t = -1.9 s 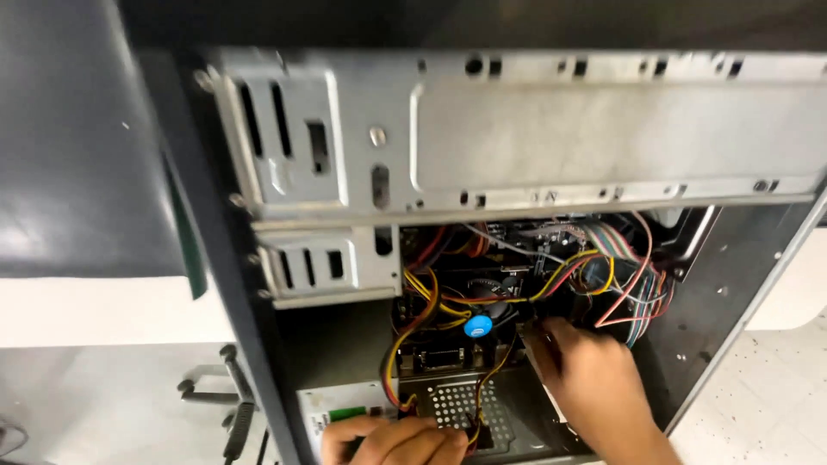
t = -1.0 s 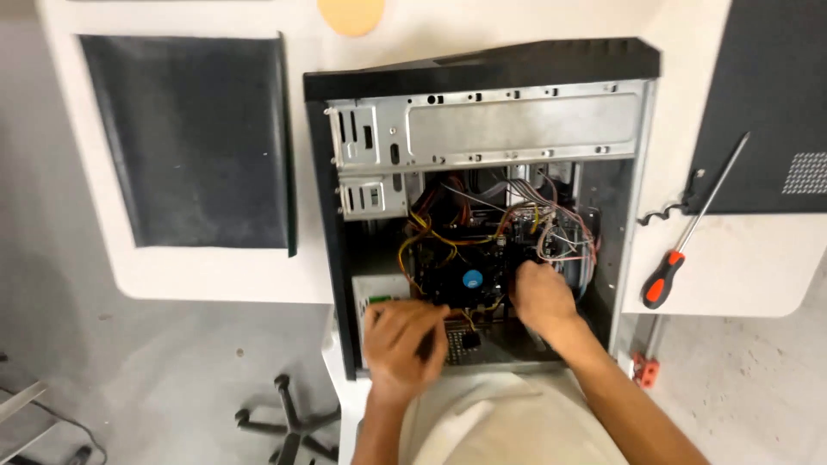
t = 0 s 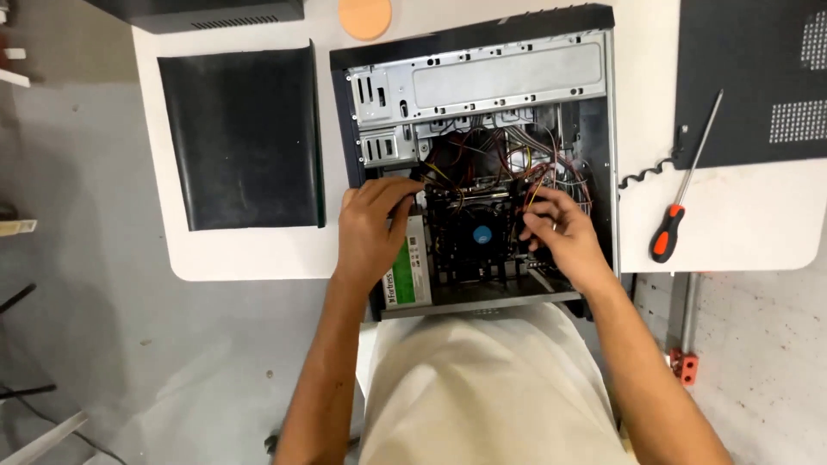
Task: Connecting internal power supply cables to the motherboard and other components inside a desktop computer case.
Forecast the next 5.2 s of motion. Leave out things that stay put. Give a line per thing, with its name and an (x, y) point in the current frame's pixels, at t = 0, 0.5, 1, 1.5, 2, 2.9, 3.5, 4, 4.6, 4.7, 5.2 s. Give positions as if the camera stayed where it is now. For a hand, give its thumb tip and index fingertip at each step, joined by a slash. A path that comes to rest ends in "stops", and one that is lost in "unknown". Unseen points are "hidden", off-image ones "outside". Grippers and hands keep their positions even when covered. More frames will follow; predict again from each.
bundle of red, yellow and black power cables: (472, 174) (479, 165) (501, 159) (489, 162) (491, 159) (466, 166) (457, 158) (444, 157) (483, 149) stops
left hand: (407, 196)/(423, 186) (421, 175)/(442, 168) (495, 173)/(495, 163) (461, 154)/(461, 145) (462, 182)/(476, 163) (418, 232)/(427, 224) (439, 244)/(403, 215) (429, 248)/(398, 220) (506, 177)/(530, 131) (515, 173)/(526, 134) (504, 160)/(504, 152)
right hand: (529, 218)/(533, 192) (525, 225)/(538, 194) (516, 221)/(533, 194) (506, 217)/(516, 196) (493, 207)/(502, 199) (500, 214)/(512, 202) (462, 185)/(459, 167) (439, 213)/(431, 164) (517, 202)/(524, 173) (532, 204)/(537, 180) (510, 235)/(511, 197)

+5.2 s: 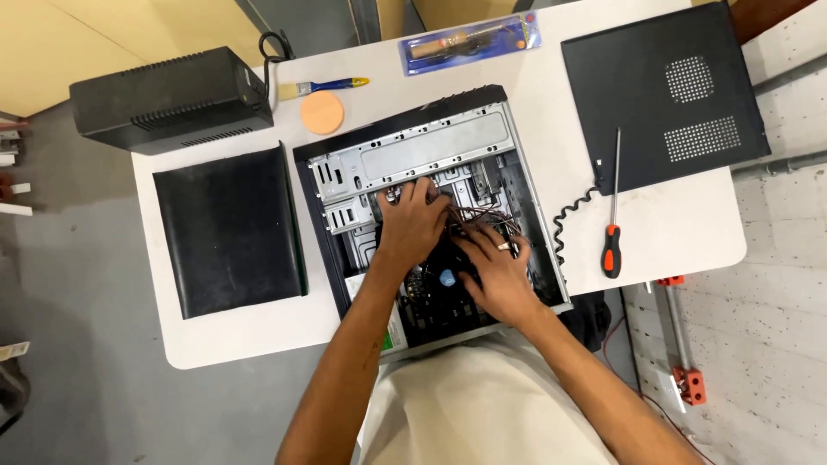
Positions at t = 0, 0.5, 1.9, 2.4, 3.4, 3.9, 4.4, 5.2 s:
bundle of red, yellow and black power cables: (429, 207) (426, 210) (404, 218) (404, 216) (403, 219) (408, 225) stops
left hand: (444, 211)/(443, 204) (434, 207)/(425, 198) (462, 211)/(469, 200) (445, 206)/(444, 190) (457, 226)/(466, 191) (471, 233)/(481, 196) (475, 242)/(476, 220) (504, 270)/(506, 272)
right hand: (462, 272)/(455, 239) (494, 278)/(493, 259) (476, 257)/(479, 215) (479, 254)/(483, 231) (484, 212)/(490, 215) (489, 214)/(488, 210) (577, 248)/(568, 240) (568, 288)/(561, 283)

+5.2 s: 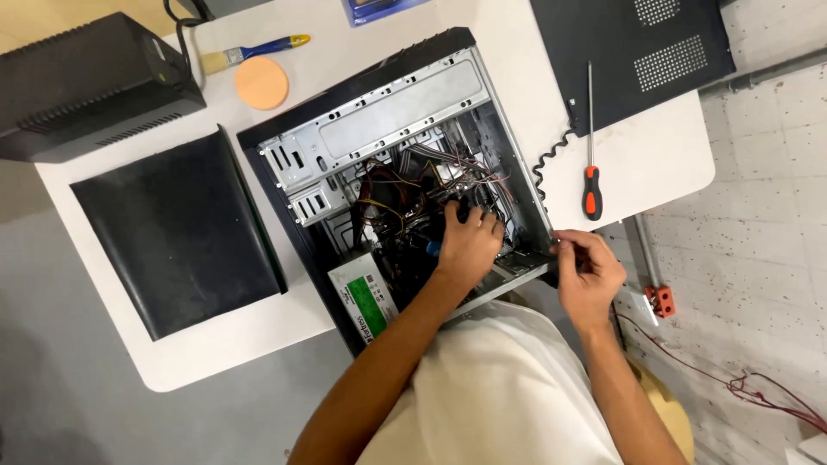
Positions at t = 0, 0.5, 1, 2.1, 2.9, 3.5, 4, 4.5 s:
black coiled SATA cable: (544, 159) (544, 159) (551, 163) (539, 256) (347, 458) outside (355, 458) (343, 431)
left hand: (495, 228)/(496, 229) (485, 250)/(487, 239) (487, 239)/(491, 213) (526, 176)/(548, 216) outside/(154, 454) outside outside (135, 458)/(180, 462)
right hand: (566, 239)/(559, 235) (564, 193)/(567, 176) (526, 186)/(535, 173) (554, 272)/(532, 250) unknown

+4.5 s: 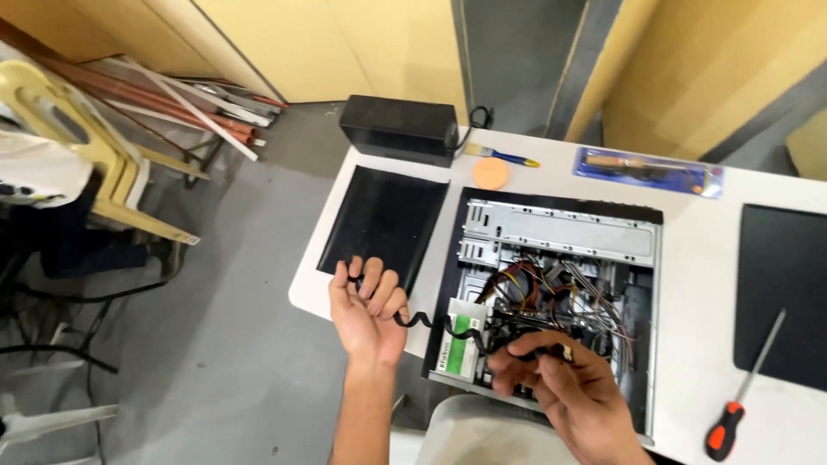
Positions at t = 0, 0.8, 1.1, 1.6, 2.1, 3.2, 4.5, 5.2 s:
black coiled SATA cable: (439, 323) (644, 460) (655, 461) (636, 451) (568, 393) (568, 327) (564, 330) (559, 322)
left hand: (345, 260)/(355, 279) (584, 404)/(606, 400) (598, 410)/(604, 392) (605, 405)/(605, 394) (550, 362)/(550, 355) (550, 338)/(552, 330) (553, 337)/(550, 327) (551, 329)/(550, 322)
right hand: (548, 362)/(518, 344) (803, 447)/(815, 435) outside (729, 391)/(734, 379) (605, 338)/(617, 328) (578, 325)/(584, 318) (568, 313)/(581, 313) (565, 315)/(574, 315)

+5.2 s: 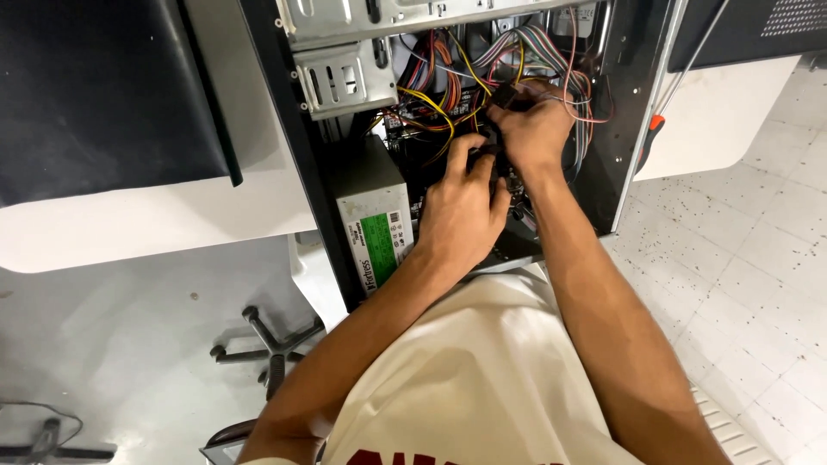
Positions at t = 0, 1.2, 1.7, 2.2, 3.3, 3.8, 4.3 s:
black coiled SATA cable: (499, 149) (503, 144) (515, 165) (602, 257) (645, 289) (636, 241) (578, 127)
left hand: (502, 182)/(491, 161) (502, 180)/(491, 160) (516, 191)/(489, 179) (587, 264)/(584, 262) (638, 281)/(632, 273) (591, 161)/(635, 131) (559, 140)/(564, 106)
right hand: (488, 106)/(501, 102) (519, 124)/(506, 113) (550, 214)/(544, 176) (616, 266)/(619, 249) (640, 289)/(672, 292) (668, 234)/(663, 228) (595, 108)/(597, 103)

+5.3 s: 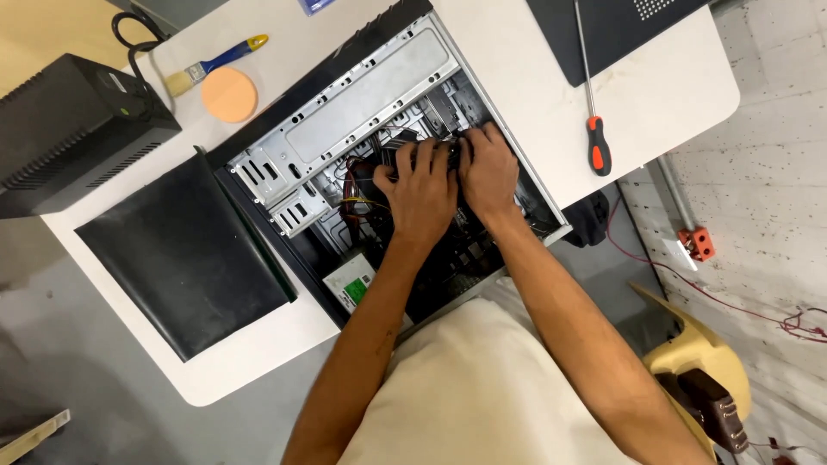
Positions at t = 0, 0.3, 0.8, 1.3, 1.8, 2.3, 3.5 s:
black coiled SATA cable: (459, 155) (462, 148) (460, 145) (466, 146) (478, 179) (469, 186) (451, 163)
left hand: (448, 167)/(444, 144) (456, 124)/(444, 95) (442, 75)/(389, 10) (437, 68)/(393, 11) (450, 149)/(460, 126) (437, 175)/(436, 148) (432, 164)/(433, 152)
right hand: (459, 140)/(463, 141) (458, 138)/(460, 139) (461, 138)/(459, 140) (470, 141)/(467, 140) (471, 176)/(480, 166) (477, 173)/(464, 181) (458, 141)/(459, 144)

